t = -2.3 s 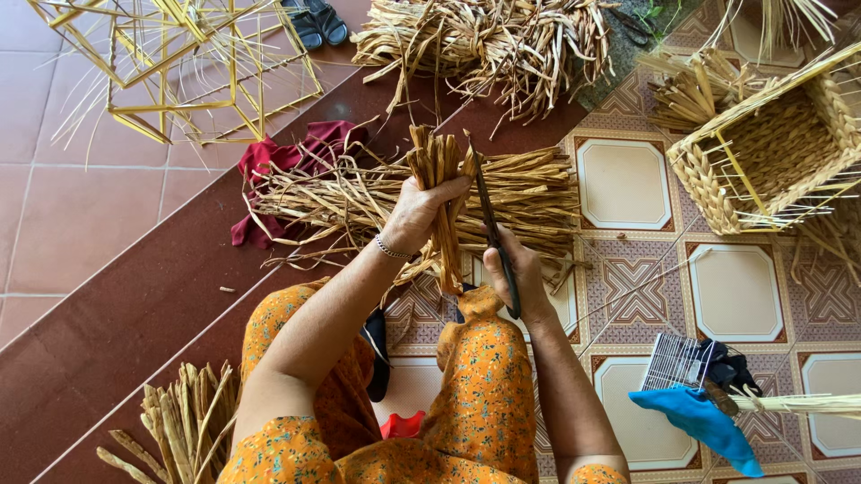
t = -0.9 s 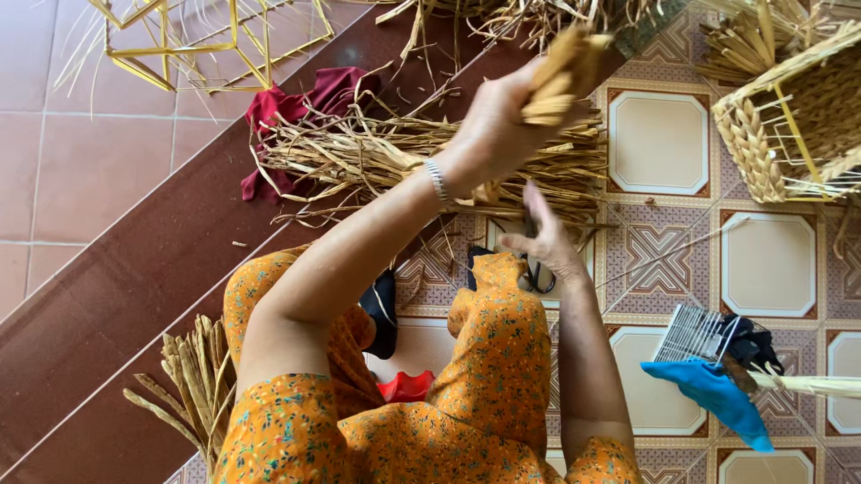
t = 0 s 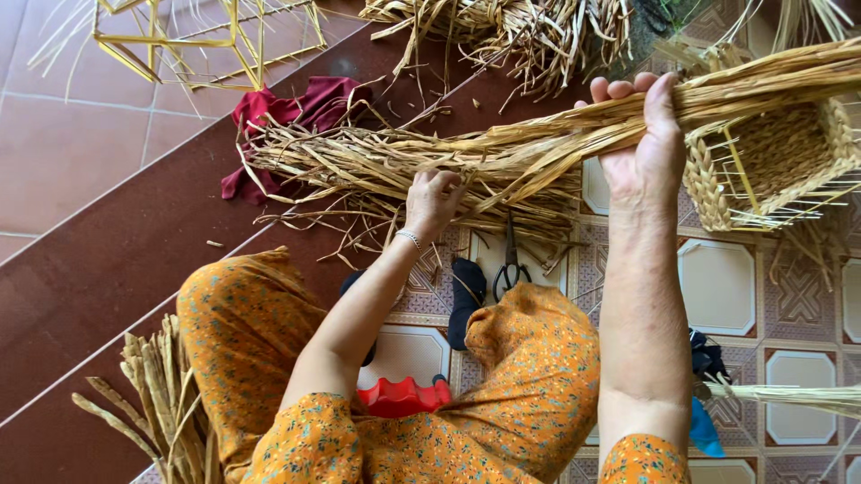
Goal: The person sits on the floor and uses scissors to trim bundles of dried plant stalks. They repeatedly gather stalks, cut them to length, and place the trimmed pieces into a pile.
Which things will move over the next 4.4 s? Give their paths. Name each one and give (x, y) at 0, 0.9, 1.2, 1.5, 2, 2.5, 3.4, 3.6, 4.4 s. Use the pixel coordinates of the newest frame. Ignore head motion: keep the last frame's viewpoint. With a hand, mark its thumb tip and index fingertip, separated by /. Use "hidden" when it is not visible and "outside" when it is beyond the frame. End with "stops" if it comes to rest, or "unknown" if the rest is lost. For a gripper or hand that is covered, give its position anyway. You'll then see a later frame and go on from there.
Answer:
black metal scissors: (511, 258) (511, 258) (511, 258) (511, 258) (511, 258) (512, 249) (516, 235) (486, 236) (467, 236)
bundle of long dried stalks: (619, 124) (641, 136) (639, 154) (544, 245) (382, 221) (388, 227) (376, 203) (370, 210) (357, 232)
left hand: (463, 189)/(456, 182) (402, 202)/(396, 183) (470, 200)/(513, 205) (421, 152)/(442, 158) (389, 132)/(394, 135) (397, 195)/(406, 202) (388, 192)/(390, 187) (379, 189)/(385, 184) (380, 222)/(387, 212)
right hand: (671, 75)/(643, 80) (719, 98)/(686, 101) (687, 123)/(647, 138) (614, 233)/(588, 248) (435, 305)/(384, 318) (491, 252)/(503, 251) (508, 246)/(511, 235) (484, 256)/(470, 238) (462, 261)/(467, 228)

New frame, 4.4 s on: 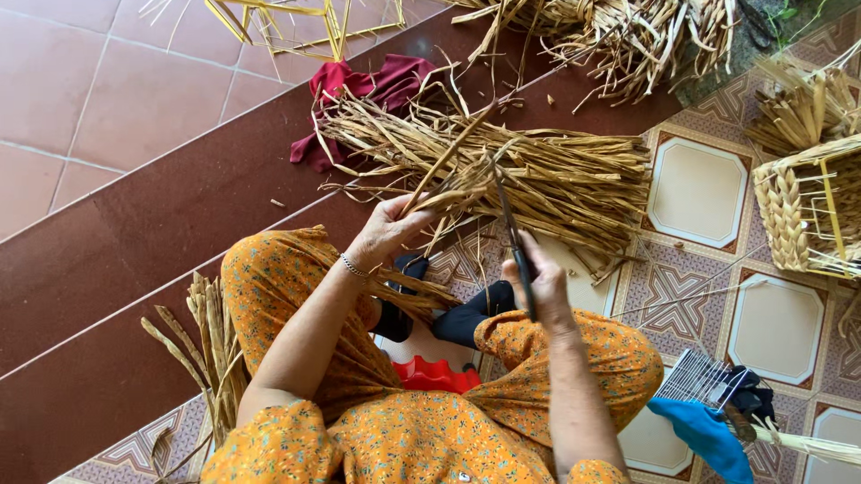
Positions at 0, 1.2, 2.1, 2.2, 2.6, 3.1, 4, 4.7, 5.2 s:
black metal scissors: (515, 242) (512, 254) (507, 271) (506, 272) (511, 258) (529, 258) (530, 237) (525, 230) (541, 272)
bundle of long dried stalks: (404, 222) (406, 225) (406, 229) (406, 229) (405, 225) (407, 220) (399, 232) (386, 224) (381, 216)
left hand: (429, 214)/(437, 206) (424, 221)/(435, 215) (427, 226)/(438, 222) (429, 230)/(439, 220) (422, 224)/(433, 214) (419, 227)/(426, 217) (418, 236)/(428, 226) (402, 227)/(407, 217) (393, 212)/(397, 213)
right hand: (506, 267)/(515, 233) (507, 285)/(514, 237) (493, 291)/(503, 252) (493, 292)/(502, 253) (508, 278)/(496, 260) (513, 271)/(495, 258) (529, 262)/(510, 248) (530, 249)/(502, 242) (560, 274)/(513, 269)

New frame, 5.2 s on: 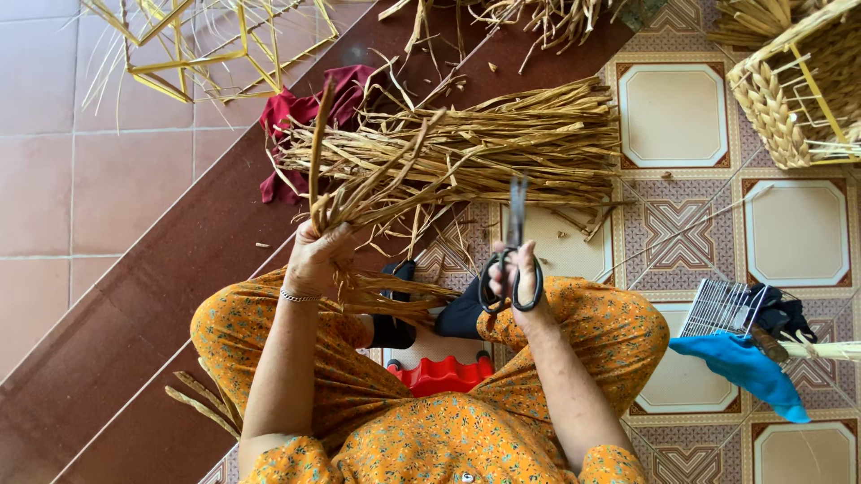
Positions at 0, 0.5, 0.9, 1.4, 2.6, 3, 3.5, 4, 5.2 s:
black metal scissors: (514, 245) (500, 222) (494, 244) (445, 207) (471, 236) (465, 231) (455, 222) (483, 204) (487, 188)
bundle of long dried stalks: (334, 235) (333, 235) (335, 216) (353, 219) (314, 211) (268, 239) (246, 260) (247, 236) outside
left hand: (344, 227)/(349, 227) (340, 228)/(343, 232) (337, 191)/(335, 205) (363, 190)/(368, 196) (315, 182)/(318, 186) (259, 207)/(265, 205) (235, 231)/(242, 224) (229, 189)/(246, 195) outside
right hand: (536, 241)/(493, 245) (511, 217)/(484, 229) (478, 246)/(484, 235) (424, 219)/(455, 192) (472, 229)/(467, 245) (482, 215)/(449, 233) (454, 216)/(445, 232) (476, 200)/(469, 211) (469, 193)/(474, 203)

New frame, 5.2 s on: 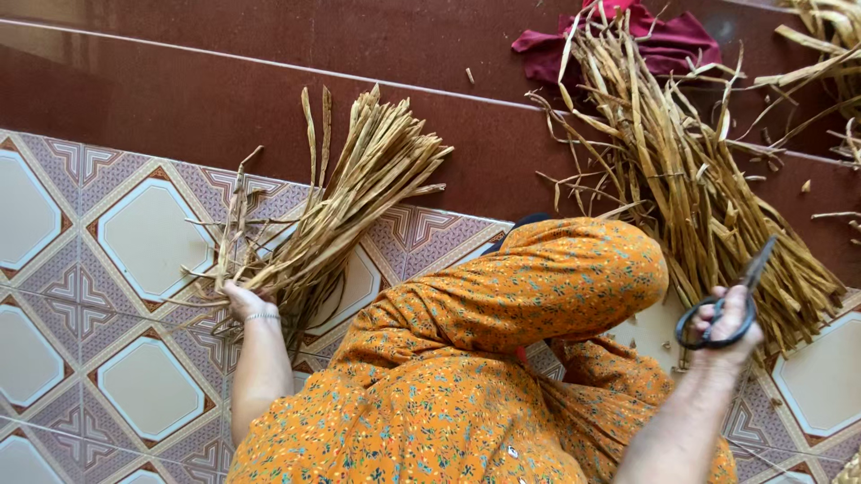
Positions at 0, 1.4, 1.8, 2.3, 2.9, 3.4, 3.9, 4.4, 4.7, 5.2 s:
black metal scissors: (737, 293) (641, 330) (634, 323) (634, 323) (634, 323) (634, 323) (634, 323) hidden hidden hidden
small bunch of dried stalks: hidden (646, 225) (662, 265) (647, 328) (741, 340) (733, 299) (694, 267) (712, 297) (701, 313) (708, 324)
left hand: (217, 271)/(239, 277) (615, 228)/(656, 197) (633, 263)/(640, 270) (590, 340)/(605, 317) (737, 315)/(734, 311) (786, 264)/(807, 255) (744, 264)/(750, 273) (691, 307)/(706, 303) (677, 323)/(688, 318) (663, 314)/(671, 314)
right hand: (740, 289)/(720, 294) (637, 354)/(650, 350) (680, 311)/(649, 307) (680, 316)/(676, 310) (736, 344)/(752, 329) (698, 328)/(693, 312) (642, 299)/(625, 293) (749, 344)/(752, 286) (817, 343)/(791, 301) (860, 355)/(842, 331)

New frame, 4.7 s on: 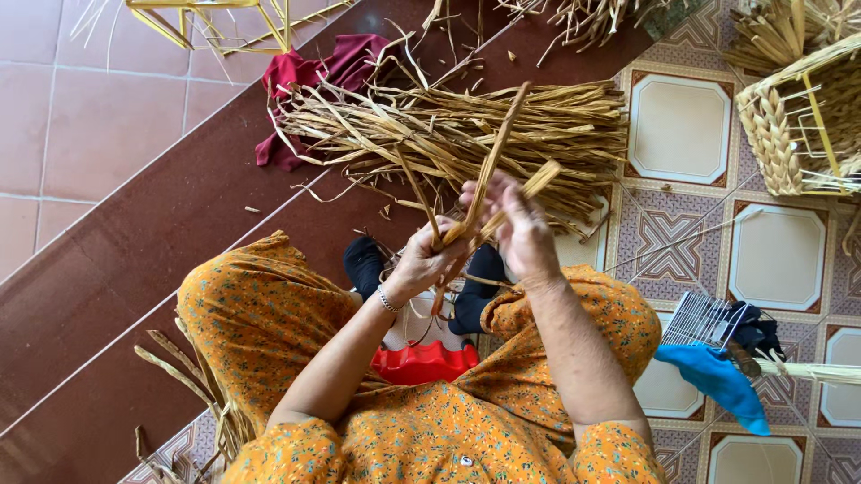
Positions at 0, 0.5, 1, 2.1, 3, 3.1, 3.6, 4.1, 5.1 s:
small bunch of dried stalks: (464, 229) (480, 228) (476, 217) (473, 211) (483, 205) (481, 210) (487, 206) (478, 213) (422, 196)
left hand: (466, 246)/(470, 236) (460, 247)/(468, 240) (460, 233)/(473, 224) (453, 227)/(449, 179) (464, 222)/(466, 199) (453, 211)/(457, 201) (465, 217)/(473, 202) (465, 214)/(472, 202) (432, 197)/(433, 198)
right hand: (513, 186)/(485, 173) (545, 165)/(525, 161) (472, 198)/(466, 197) (470, 205)/(468, 203) (473, 202)/(471, 193) (480, 199)/(479, 191) (484, 197)/(483, 193) (521, 185)/(470, 171) (532, 169)/(516, 170)

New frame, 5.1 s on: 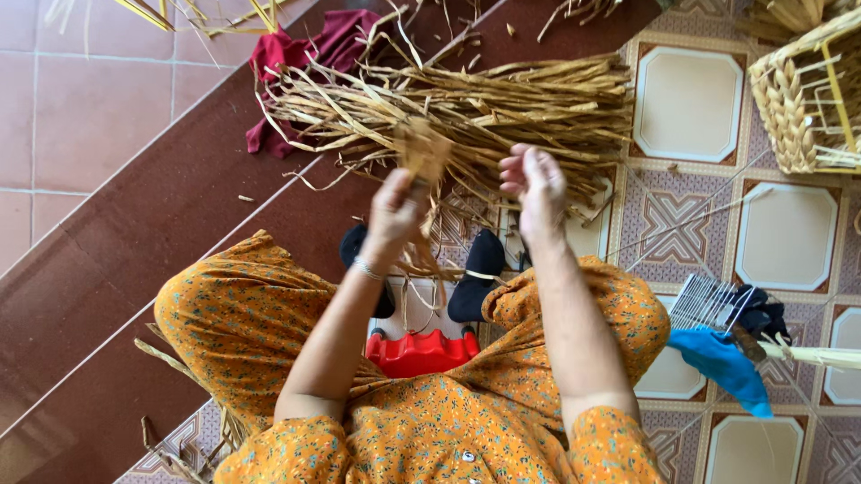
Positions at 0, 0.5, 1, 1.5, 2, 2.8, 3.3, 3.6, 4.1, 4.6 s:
black metal scissors: hidden (539, 242) (539, 242) (539, 242) (539, 242) (532, 251) (525, 252) (516, 248) (511, 274) (468, 262)
small bunch of dried stalks: (417, 181) (340, 183) (229, 281) (188, 190) (418, 182) (404, 208) (420, 207) (414, 203) (402, 211) (411, 217)
left hand: (427, 183)/(428, 184) (339, 192)/(345, 179) (210, 264)/(217, 247) (278, 169)/(280, 166) (419, 177)/(432, 168) (408, 198)/(404, 169) (423, 199)/(427, 187) (423, 200)/(421, 189) (415, 205)/(420, 203) (427, 216)/(430, 223)
right hand: (533, 152)/(516, 152) (501, 201)/(489, 210) (517, 181)/(507, 182) (507, 158)/(507, 160) (449, 194)/(448, 197) (528, 260)/(545, 251) (524, 276)/(544, 260) (505, 255)/(525, 256) (502, 298)/(497, 278) (466, 274)/(455, 249)

